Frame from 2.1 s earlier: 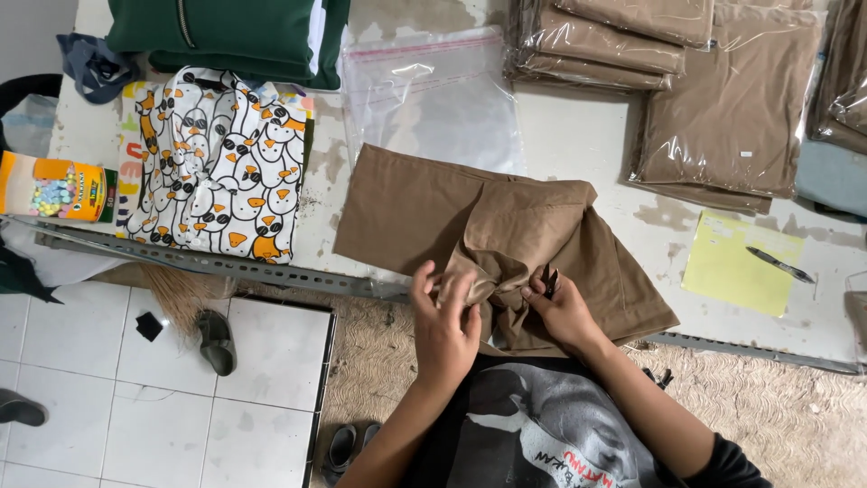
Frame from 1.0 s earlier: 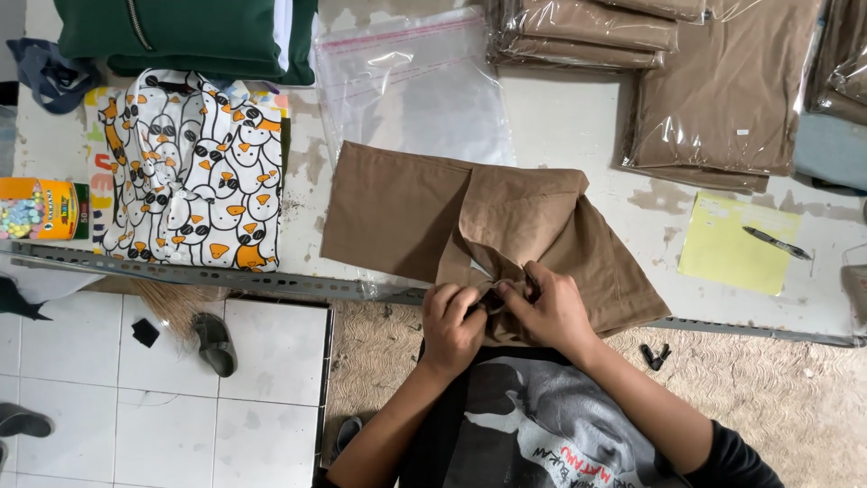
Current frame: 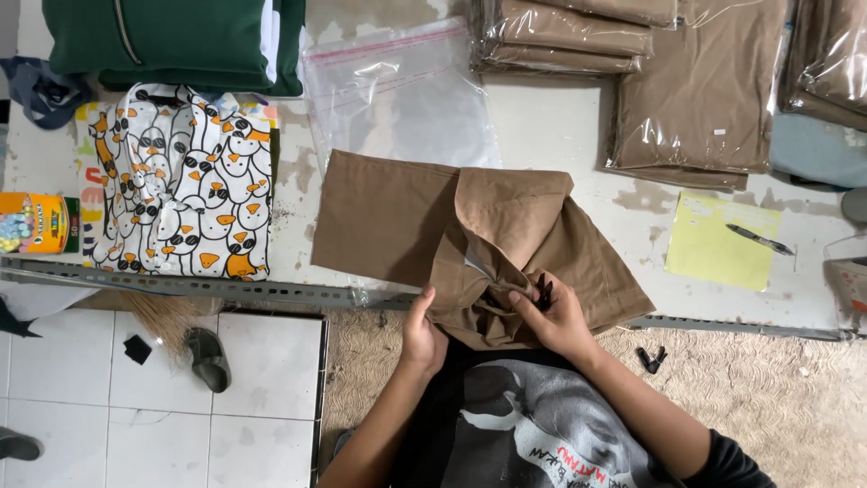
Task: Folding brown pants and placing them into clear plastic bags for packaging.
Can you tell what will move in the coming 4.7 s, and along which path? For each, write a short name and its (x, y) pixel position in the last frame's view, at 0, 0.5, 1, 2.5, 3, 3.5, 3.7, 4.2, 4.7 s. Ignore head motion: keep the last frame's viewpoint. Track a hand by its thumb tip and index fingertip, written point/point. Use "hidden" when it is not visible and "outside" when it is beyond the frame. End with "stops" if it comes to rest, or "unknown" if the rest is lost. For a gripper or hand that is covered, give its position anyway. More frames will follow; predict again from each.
brown pants: (477, 247) (521, 240) (550, 236) stops
black thread snips: (543, 291) (637, 259) (708, 235) (692, 273) (728, 266) (760, 260) stops
left hand: (422, 295)/(430, 280) (577, 293)/(577, 248) (725, 345)/(740, 311) (555, 274)/(543, 241) (547, 269)/(514, 239) (597, 254)/(586, 226) (593, 252)/(579, 235) (662, 288)/(644, 252) (641, 248)/(630, 244)
right hand: (509, 291)/(534, 304) (651, 297)/(669, 316) (688, 237)/(710, 246) (707, 263)/(709, 265) (715, 253)/(707, 250) (694, 271)/(705, 245) (689, 271)/(698, 245) (691, 242)/(686, 217) (766, 226)/(702, 224)

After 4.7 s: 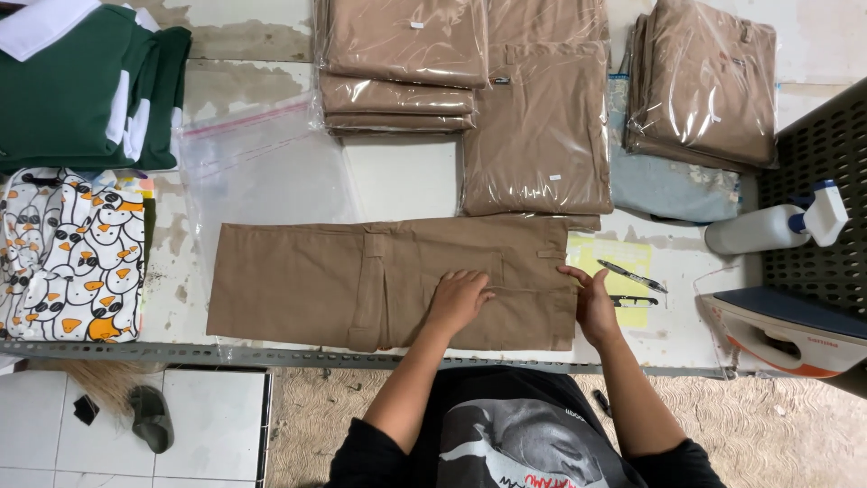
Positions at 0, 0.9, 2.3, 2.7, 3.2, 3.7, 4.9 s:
brown pants: (393, 283) (395, 285) (390, 281) (294, 265) (321, 273) (325, 273) (361, 279)
left hand: (492, 292)/(485, 288) (400, 309)/(376, 285) (352, 320)/(357, 292) (252, 288)/(264, 292) (237, 301)/(221, 287) (227, 288)/(208, 291) (276, 319)/(277, 316)
right hand: (607, 266)/(559, 265) (505, 336)/(507, 294) (511, 314)/(530, 294) (199, 389)/(206, 349) (340, 330)/(354, 284) (373, 293)/(401, 284) (426, 273)/(433, 253)

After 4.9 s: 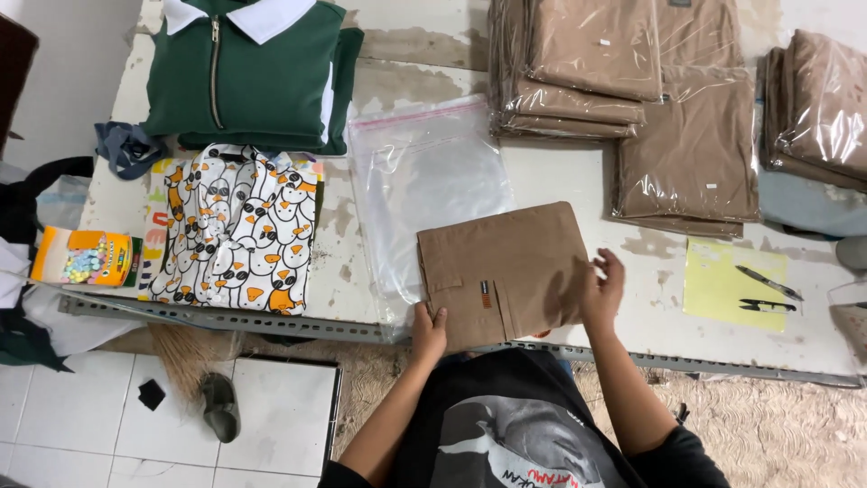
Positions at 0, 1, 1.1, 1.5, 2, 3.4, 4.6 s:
brown pants: (504, 275) (507, 274) (506, 274) (507, 274) (508, 274) (488, 268) (496, 271)
left hand: (442, 307)/(434, 304) (441, 305)/(434, 304) (443, 306)/(435, 304) (443, 307)/(436, 304) (456, 302)/(444, 295) (304, 281)/(287, 258) (500, 299)/(476, 274)
right hand: (593, 270)/(604, 251) (516, 332)/(513, 286) (498, 329)/(498, 282) (595, 265)/(620, 254) (525, 355)/(547, 290) (647, 341)/(649, 340) (648, 303)/(661, 283)

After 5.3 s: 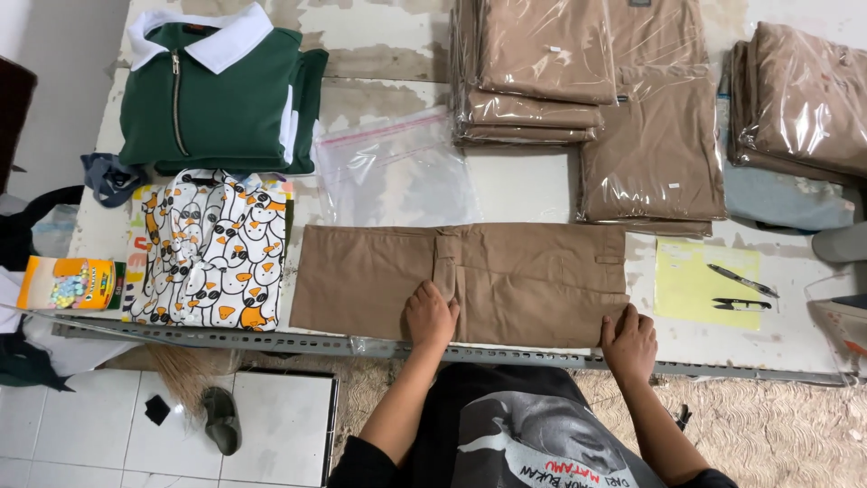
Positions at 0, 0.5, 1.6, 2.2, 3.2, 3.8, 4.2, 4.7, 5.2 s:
brown pants: (461, 285) (458, 284) (457, 285) (537, 282) (551, 285) (577, 324) (544, 289) (535, 293) (610, 287)
left hand: (453, 301)/(430, 287) (442, 290)/(425, 278) (311, 309)/(289, 310) (575, 381)/(575, 330) (515, 295)/(500, 287) (448, 251)/(476, 266) (499, 317)/(484, 283) (467, 290)/(455, 280) (516, 349)/(514, 333)
right hand: (604, 318)/(630, 306) (604, 319)/(629, 307) (577, 341)/(591, 307) (570, 302)/(569, 286) (565, 357)/(583, 303) (643, 299)/(633, 263) (585, 326)/(601, 295) (592, 294)/(606, 294) (705, 288)/(707, 276)

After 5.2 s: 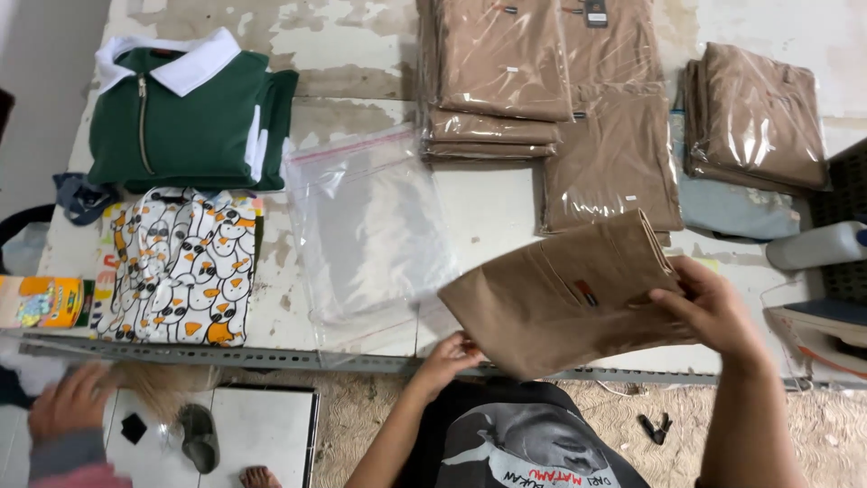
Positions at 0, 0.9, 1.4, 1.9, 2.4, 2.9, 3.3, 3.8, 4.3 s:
clear plastic bag: (371, 237) (371, 237) (360, 240) (362, 271) (392, 350) (501, 381) (457, 377) (351, 300) (375, 271)
left hand: (482, 358)/(481, 342) (395, 324)/(399, 316) (381, 294)/(384, 289) (388, 308)/(388, 302) (379, 307)/(376, 276) (409, 341)/(436, 355) (395, 383)/(411, 361) (296, 241)/(298, 227) (213, 265)/(219, 265)
right hand: (655, 295)/(657, 283) (463, 371)/(458, 363) (409, 327)/(400, 299) (434, 359)/(432, 355) (483, 363)/(474, 363) (601, 391)/(619, 368) (545, 353)/(545, 344) (446, 294)/(442, 287) (460, 322)/(456, 315)

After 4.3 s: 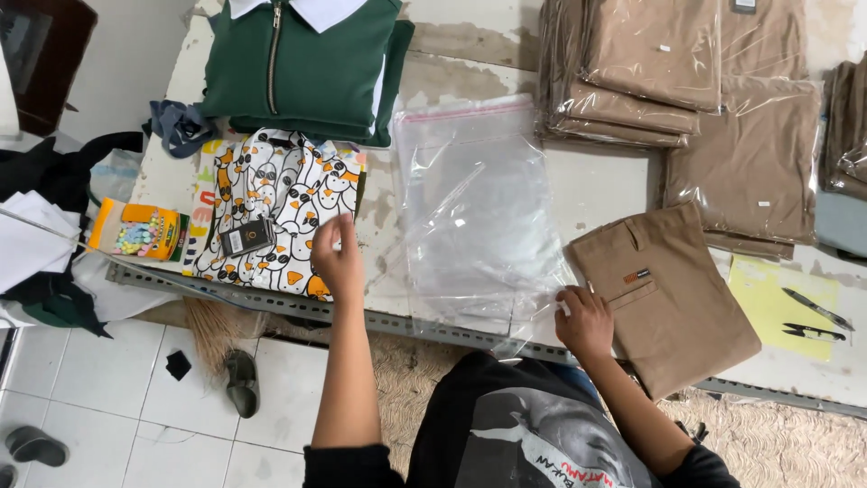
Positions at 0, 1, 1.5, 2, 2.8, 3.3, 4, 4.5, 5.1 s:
clear plastic bag: (485, 244) (484, 239) (519, 243) (582, 287) (575, 294) (543, 282) (610, 266) (608, 271) (576, 220)
left hand: (347, 215)/(347, 216) (420, 262)/(404, 265) (422, 264)/(370, 231) (545, 297)/(551, 266) (506, 307)/(500, 278) (478, 281)/(463, 250) (622, 341)/(629, 315) (629, 326)/(615, 289) (640, 328)/(570, 298)
right hand: (561, 308)/(560, 299) (572, 280)/(581, 265) (645, 303)/(647, 281) (630, 348)/(621, 308) (671, 302)/(668, 291) (651, 308)/(647, 304) (644, 319)/(632, 314) (674, 313)/(662, 300) (671, 320)/(645, 307)

